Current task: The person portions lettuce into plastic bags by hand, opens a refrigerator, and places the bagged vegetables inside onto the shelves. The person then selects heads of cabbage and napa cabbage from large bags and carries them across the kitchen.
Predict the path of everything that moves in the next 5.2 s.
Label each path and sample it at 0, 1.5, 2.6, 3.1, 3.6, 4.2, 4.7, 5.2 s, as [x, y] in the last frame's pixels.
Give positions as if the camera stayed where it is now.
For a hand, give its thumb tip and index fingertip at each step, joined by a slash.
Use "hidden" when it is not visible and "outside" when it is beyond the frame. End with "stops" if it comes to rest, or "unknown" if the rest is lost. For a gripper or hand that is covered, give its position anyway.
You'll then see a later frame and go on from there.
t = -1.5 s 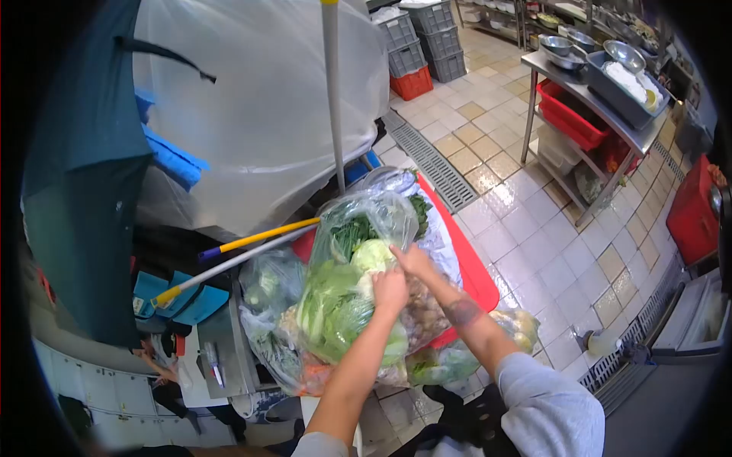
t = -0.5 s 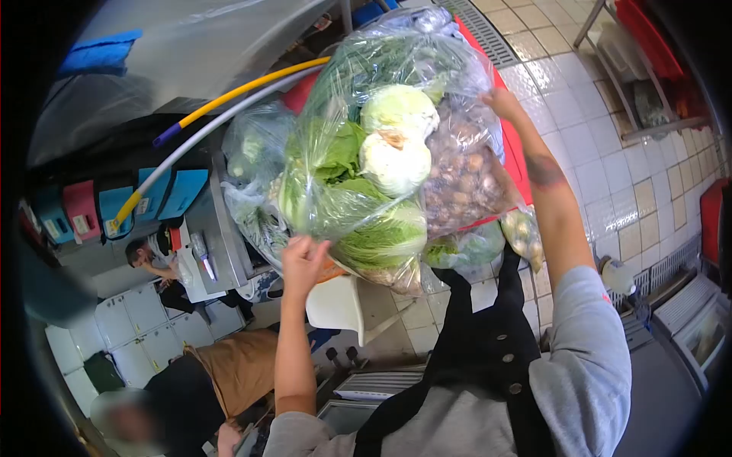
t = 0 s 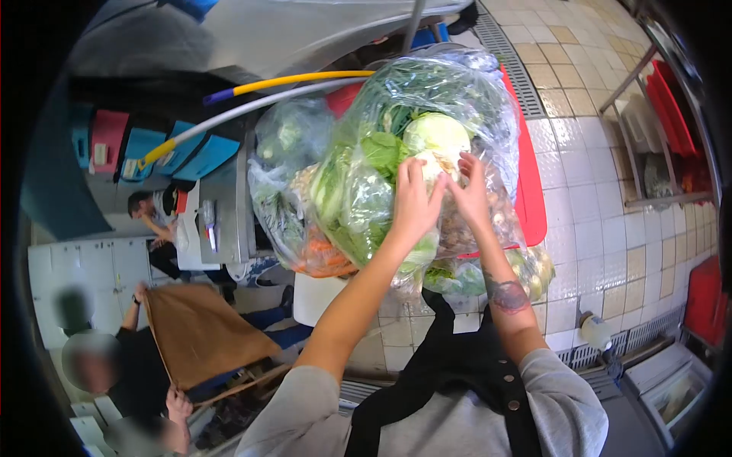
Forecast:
round white cabbage with brown stem: [436, 170] [231, 291] [246, 302] [391, 208] [476, 176] [530, 279] [403, 372] [144, 441]
round pale green cabbage: [437, 136] [437, 136] [445, 147] [484, 182] [512, 196] [535, 248] [539, 418] hidden
large clear plastic bag of greens: [406, 166] [382, 172] [408, 152] stops
left hand: [444, 178]/[427, 162] [222, 286]/[260, 251] [237, 275]/[278, 274] [358, 174]/[409, 171] [418, 153]/[450, 148] [486, 235]/[507, 235] [378, 305]/[436, 294] [165, 421]/[126, 323]
right hand: [444, 172]/[465, 156] [437, 129]/[447, 119] [433, 152]/[445, 109] [495, 187]/[525, 184] [534, 215]/[543, 190] [573, 266]/[553, 241] [557, 445]/[560, 422] unknown

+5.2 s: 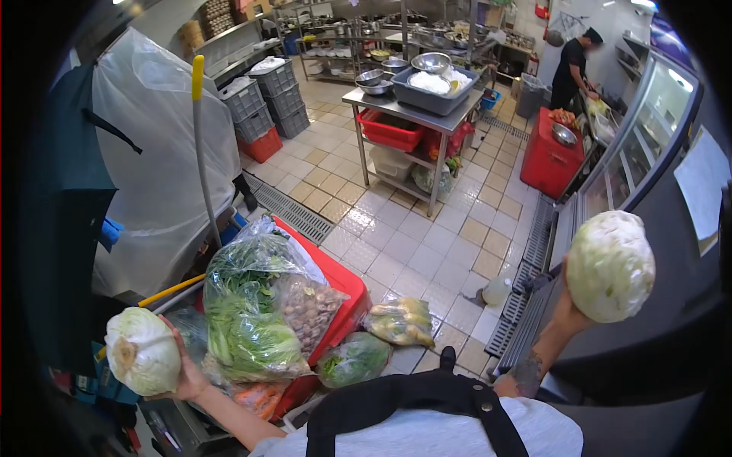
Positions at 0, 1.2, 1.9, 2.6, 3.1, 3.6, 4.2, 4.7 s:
round white cabbage with brown stem: [143, 351] [281, 274] [318, 123] [259, 113] [227, 92] [203, 100] [240, 78] [256, 72]
round pale green cabbage: [610, 266] [604, 102] [490, 38] [367, 17] [333, 22] [292, 29] [284, 49] [283, 51]
left hand: [153, 399]/[138, 333] [345, 236]/[274, 195] [372, 100]/[307, 96] [268, 90]/[245, 92] [234, 75]/[226, 76] [208, 87]/[204, 90] [233, 68]/[236, 70] [251, 62]/[249, 66]
right hand: [626, 300]/[619, 262] [600, 124]/[613, 117] [490, 49]/[498, 45] [367, 25]/[378, 21] [334, 32]/[335, 23] [296, 31]/[298, 29] [291, 45]/[287, 48] [289, 45]/[288, 48]

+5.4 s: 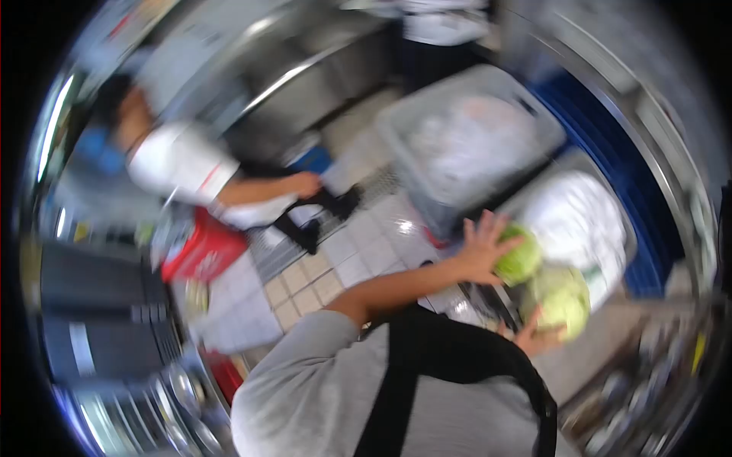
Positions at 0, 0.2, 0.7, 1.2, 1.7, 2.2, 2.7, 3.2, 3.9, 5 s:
left hand: [498, 283]/[518, 238] [467, 295]/[477, 250] [267, 366]/[255, 371] [239, 315]/[233, 310] [217, 333]/[221, 339] [190, 319]/[194, 322] [155, 293]/[158, 295] [149, 280]/[151, 281] [139, 241]/[138, 241] [141, 267]/[141, 266]
right hand: [509, 319]/[544, 303] [525, 319]/[546, 315] [324, 293]/[324, 269] [200, 272]/[188, 259] [153, 262]/[146, 256] [144, 276]/[138, 275] [136, 246]/[138, 244] [130, 230]/[127, 228] [127, 236]/[129, 235] [139, 207]/[143, 202]

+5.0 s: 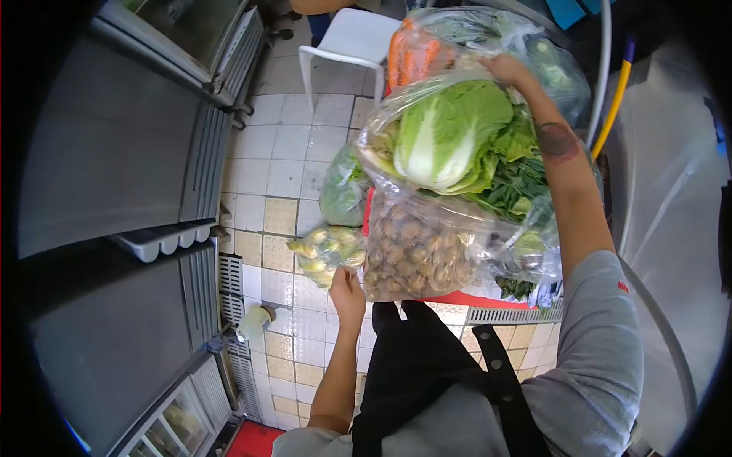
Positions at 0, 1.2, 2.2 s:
large clear plastic bag of greens: [463, 160] [532, 164] [532, 164]
leafy napa cabbage: [450, 134] [446, 133] [498, 285]
left hand: [355, 276]/[355, 273] [433, 140]/[402, 139] [485, 310]/[466, 274]
right hand: [474, 58]/[492, 68] [516, 190]/[552, 174] [528, 303]/[511, 293]

